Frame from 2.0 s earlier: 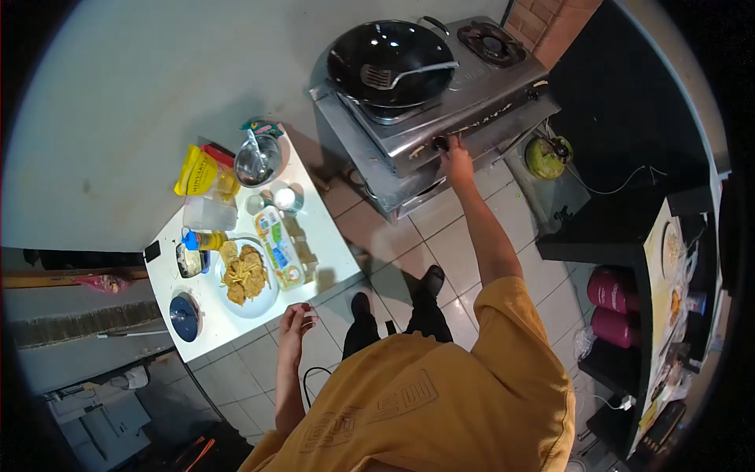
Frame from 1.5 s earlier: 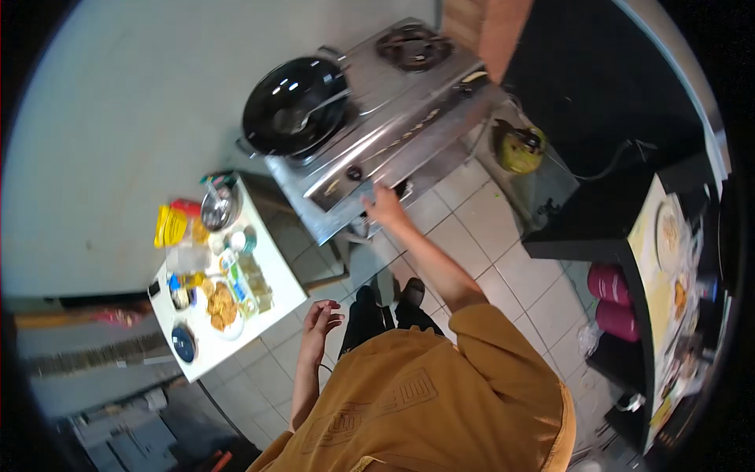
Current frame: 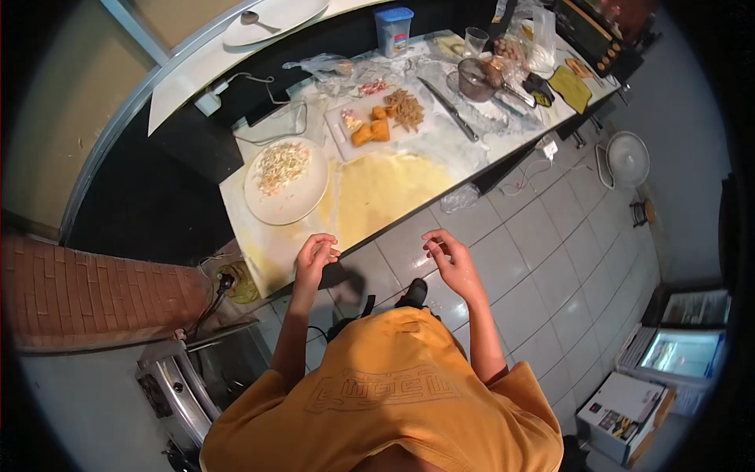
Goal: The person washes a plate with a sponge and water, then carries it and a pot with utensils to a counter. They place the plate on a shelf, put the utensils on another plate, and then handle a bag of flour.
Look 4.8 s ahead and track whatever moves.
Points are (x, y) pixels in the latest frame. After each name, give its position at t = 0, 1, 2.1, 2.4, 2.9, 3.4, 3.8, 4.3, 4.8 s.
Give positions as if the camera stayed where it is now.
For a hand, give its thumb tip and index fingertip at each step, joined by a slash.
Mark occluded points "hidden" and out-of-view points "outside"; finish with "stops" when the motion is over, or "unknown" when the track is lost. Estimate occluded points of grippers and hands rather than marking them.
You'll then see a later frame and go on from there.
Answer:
small dark translucent pot with handle: (477, 79) (477, 79) (561, 57) (626, 98) (627, 198) (634, 202) (609, 202) (542, 108) (488, 83)
left hand: (327, 240)/(333, 236) (402, 171)/(408, 178) (513, 112)/(512, 119) (525, 143)/(522, 148) (503, 197)/(501, 204) (504, 193)/(503, 197) (493, 188)/(490, 191) (489, 170)/(488, 175) (492, 140)/(490, 144)
right hand: (432, 242)/(428, 236) (502, 126)/(494, 121) (587, 85)/(582, 87) (623, 126)/(627, 121) (610, 228)/(617, 220) (616, 229)/(622, 223) (599, 233)/(603, 225) (554, 132)/(554, 133) (512, 95)/(509, 97)

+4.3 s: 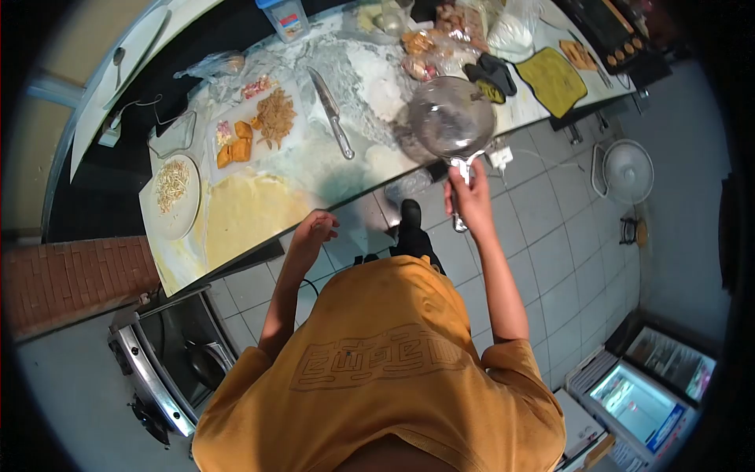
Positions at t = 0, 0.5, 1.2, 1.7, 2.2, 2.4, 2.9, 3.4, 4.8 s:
small dark translucent pot with handle: (452, 118) (383, 77) (374, 74) (365, 56) (358, 56) stops
clear plastic bag of flour: (513, 28) (513, 28) (513, 28) (517, 5) (529, 6) outside (452, 15) (438, 28) (443, 54)
left hand: (328, 217)/(334, 218) (339, 176)/(342, 177) (410, 98)/(410, 104) (380, 76)/(380, 77) (354, 81)/(337, 72) (362, 51)/(342, 36) (435, 37)/(409, 7) (412, 67)/(406, 52) (436, 65)/(461, 71)
right hand: (452, 165)/(458, 163) (403, 97)/(405, 98) (502, 41)/(500, 39) outside outside outside outside outside outside

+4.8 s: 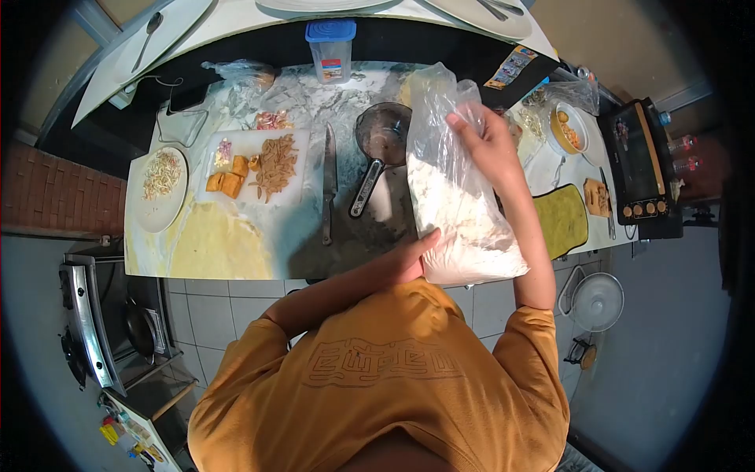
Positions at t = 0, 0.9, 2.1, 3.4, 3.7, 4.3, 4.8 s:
clear plastic bag of flour: (458, 195) (464, 187) (454, 196) (453, 182) (459, 181) (439, 191) (446, 196)
left hand: (440, 224)/(465, 223) (433, 194)/(449, 191) (441, 201)/(465, 200) (422, 169)/(479, 181) (432, 174)/(482, 189) (429, 199)/(457, 207) (435, 206)/(460, 213)
right hand: (452, 114)/(453, 108) (510, 71)/(512, 72) (447, 109)/(452, 108) (435, 100)/(440, 95) (449, 101)/(456, 105) (458, 130)/(456, 136) (458, 123)/(455, 127)

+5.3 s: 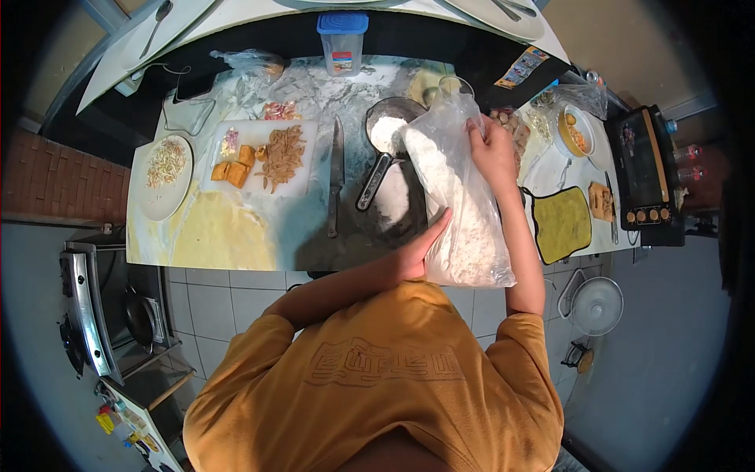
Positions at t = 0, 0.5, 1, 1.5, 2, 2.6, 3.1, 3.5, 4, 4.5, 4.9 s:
clear plastic bag of flour: (459, 197) (463, 202) (466, 193) (471, 198) (475, 198) (455, 190) (446, 181) (442, 184) (437, 185) (431, 183) (429, 184)
left hand: (449, 207)/(476, 216) (451, 215)/(476, 223) (449, 205)/(475, 215) (458, 209)/(485, 223) (465, 209)/(492, 225) (450, 198)/(476, 206) (437, 203)/(427, 174) (427, 205)/(408, 169) (409, 137)/(416, 141) (407, 133)/(399, 149) (407, 134)/(408, 139)
right hand: (471, 123)/(469, 124) (477, 126)/(474, 129) (482, 113)/(478, 115) (481, 118)/(479, 118) (487, 123)/(483, 121) (470, 114)/(470, 115) (488, 143)/(479, 136) (484, 140)/(472, 134) (475, 138)/(464, 132) (470, 136)/(461, 127) (465, 137)/(459, 128)

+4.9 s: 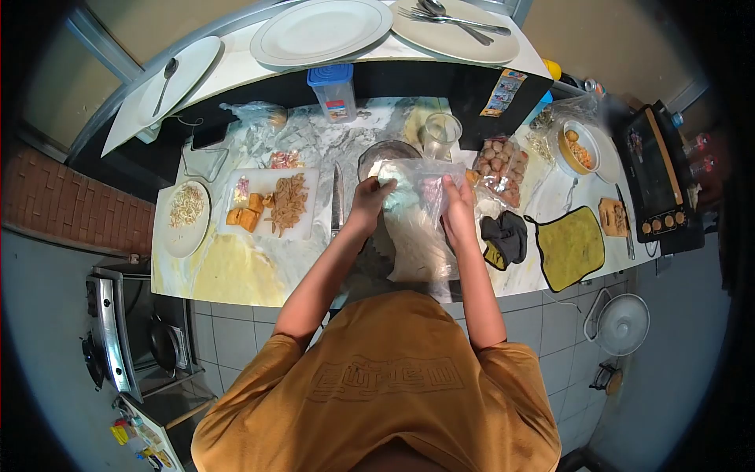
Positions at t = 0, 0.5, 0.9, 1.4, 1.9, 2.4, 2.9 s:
left hand: (394, 177)/(396, 181) (396, 176)/(398, 179) (390, 175)/(390, 177) (385, 164)/(386, 162) (386, 165)/(384, 160) (383, 165)/(381, 156) (388, 174)/(386, 162)
right hand: (447, 175)/(443, 166) (406, 179)/(417, 165) (416, 176)/(419, 162) (426, 181)/(429, 169) (428, 182)/(432, 168) (432, 183)/(438, 168) (440, 193)/(447, 177)

